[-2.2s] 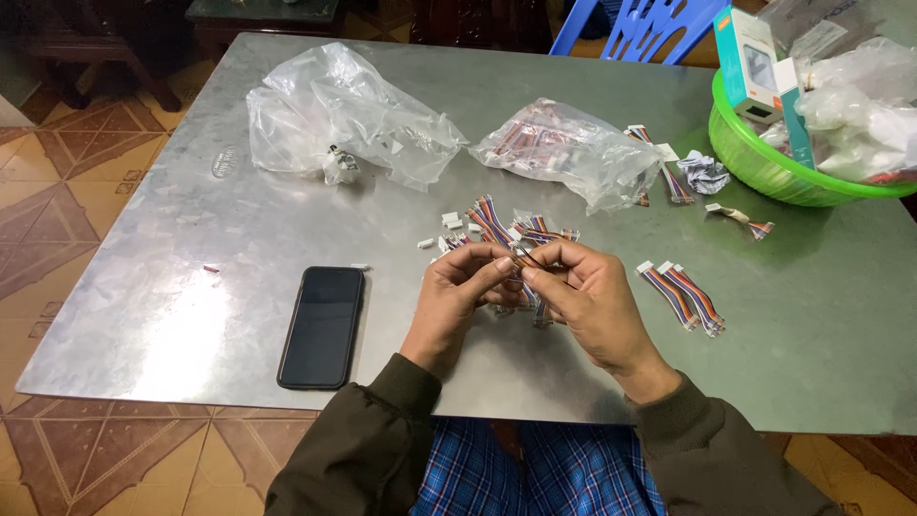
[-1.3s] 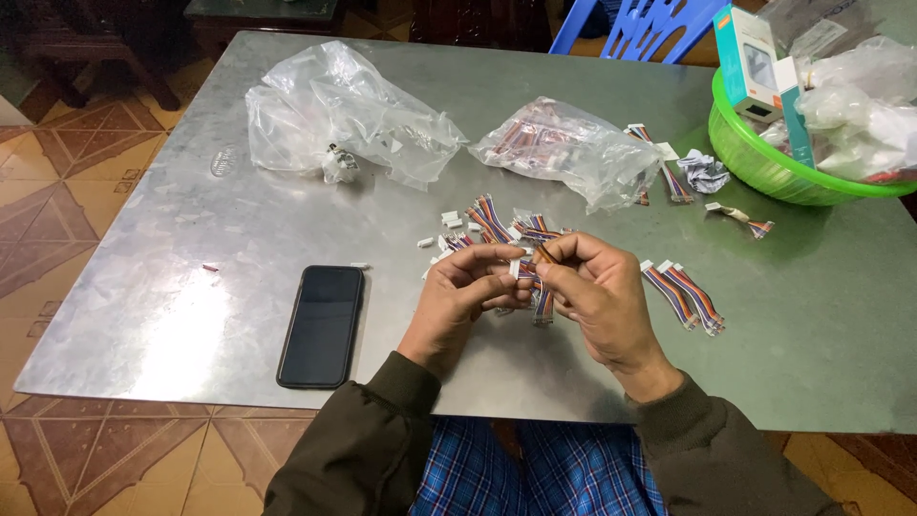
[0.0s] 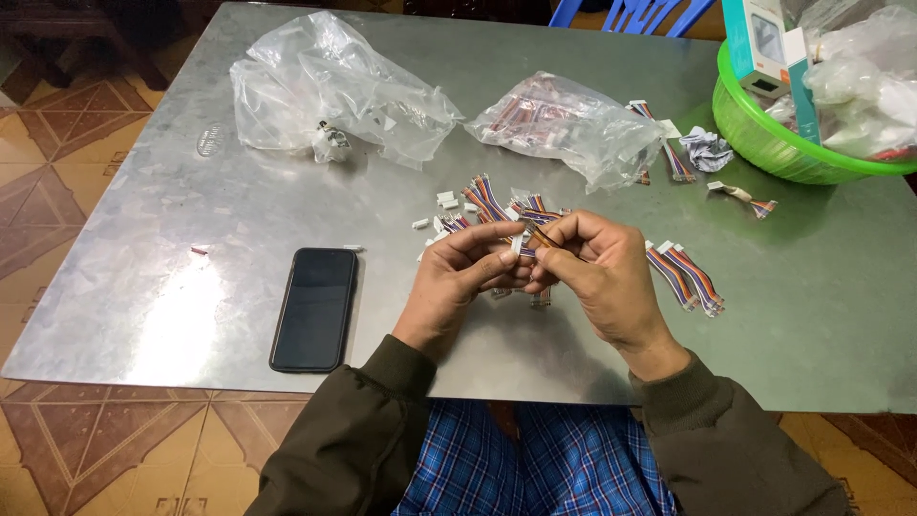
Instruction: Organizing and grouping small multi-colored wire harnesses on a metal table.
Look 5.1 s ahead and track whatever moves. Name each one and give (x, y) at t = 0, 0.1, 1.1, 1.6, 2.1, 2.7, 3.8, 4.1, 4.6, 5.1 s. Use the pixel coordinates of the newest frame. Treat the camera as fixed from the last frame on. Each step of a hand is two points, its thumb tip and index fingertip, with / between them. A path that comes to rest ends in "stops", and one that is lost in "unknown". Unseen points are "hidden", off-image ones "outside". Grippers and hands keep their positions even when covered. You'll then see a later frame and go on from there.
right hand: (534, 251)/(542, 259) (533, 250)/(540, 258) (525, 245)/(530, 252) (525, 247)/(529, 250) (541, 234)/(520, 245) (526, 245)/(520, 254) (518, 256)/(518, 251) (518, 250)/(522, 251) (538, 242)/(543, 248) (536, 253)/(545, 259)

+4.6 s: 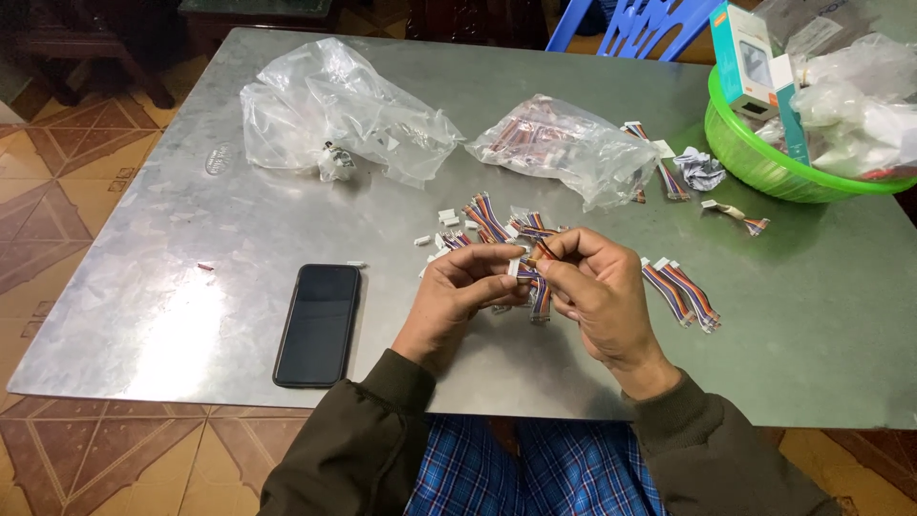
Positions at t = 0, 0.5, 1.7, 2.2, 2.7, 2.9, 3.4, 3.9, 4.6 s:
right hand: (537, 260)/(542, 266) (536, 271)/(544, 276) (532, 269)/(542, 273) (527, 268)/(538, 273) (524, 263)/(530, 266) (523, 264)/(533, 269) (524, 266)/(533, 269) (518, 272)/(522, 264) (526, 263)/(525, 265)

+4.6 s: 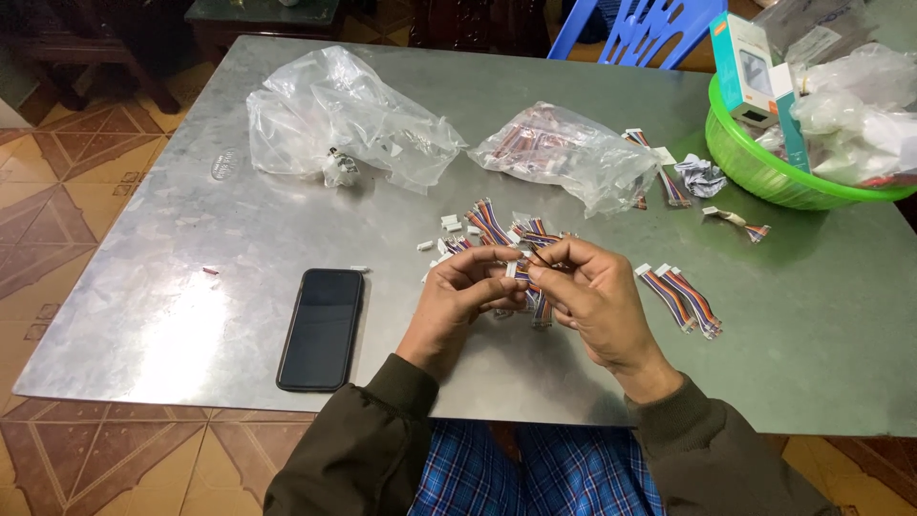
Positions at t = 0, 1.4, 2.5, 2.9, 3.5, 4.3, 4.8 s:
right hand: (528, 268)/(527, 269) (541, 275)/(544, 278) (539, 273)/(542, 278) (537, 272)/(538, 276) (532, 266)/(532, 269) stops

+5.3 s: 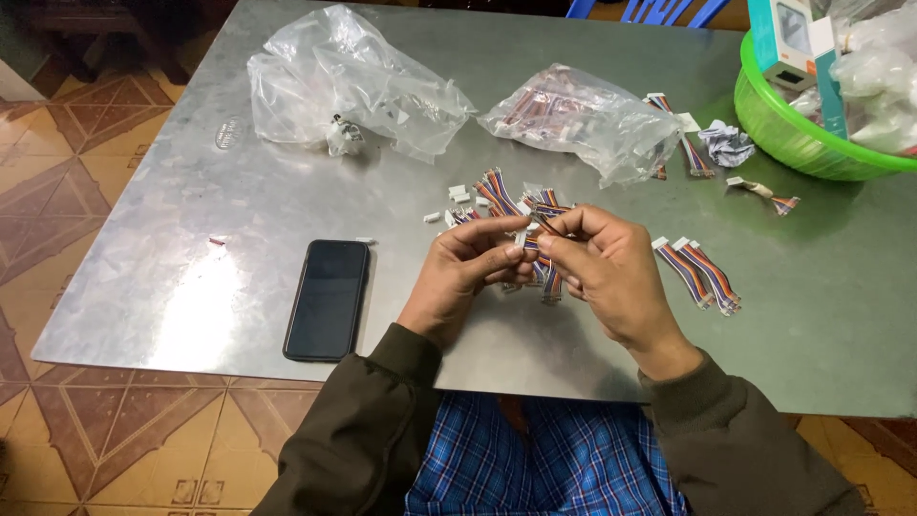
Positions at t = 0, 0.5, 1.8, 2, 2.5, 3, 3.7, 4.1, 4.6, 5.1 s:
right hand: (538, 239)/(540, 241) (528, 246)/(534, 237) (540, 244)/(545, 249) (545, 241)/(552, 248) (550, 246)/(556, 254) (549, 246)/(555, 254) (546, 244)/(551, 249) stops

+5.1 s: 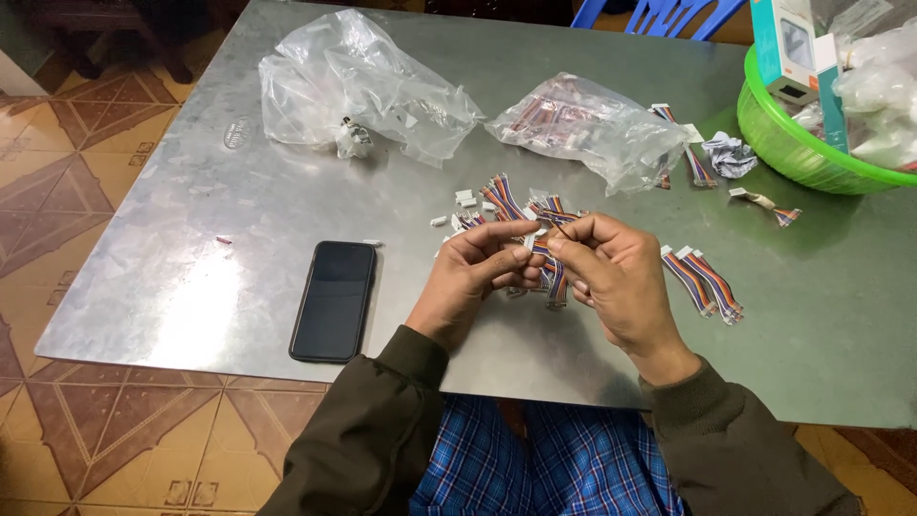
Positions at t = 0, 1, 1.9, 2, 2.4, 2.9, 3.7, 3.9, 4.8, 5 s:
left hand: (527, 252)/(534, 224) (524, 252)/(533, 226) (520, 238)/(530, 234) (517, 234)/(530, 234) (522, 238)/(530, 238) (527, 251)/(533, 235) stops
right hand: (553, 244)/(554, 250) (555, 236)/(549, 242) (538, 256)/(541, 255) (539, 257)/(542, 255) (540, 254)/(543, 256) (548, 247)/(550, 250) (557, 248)/(557, 253) stops

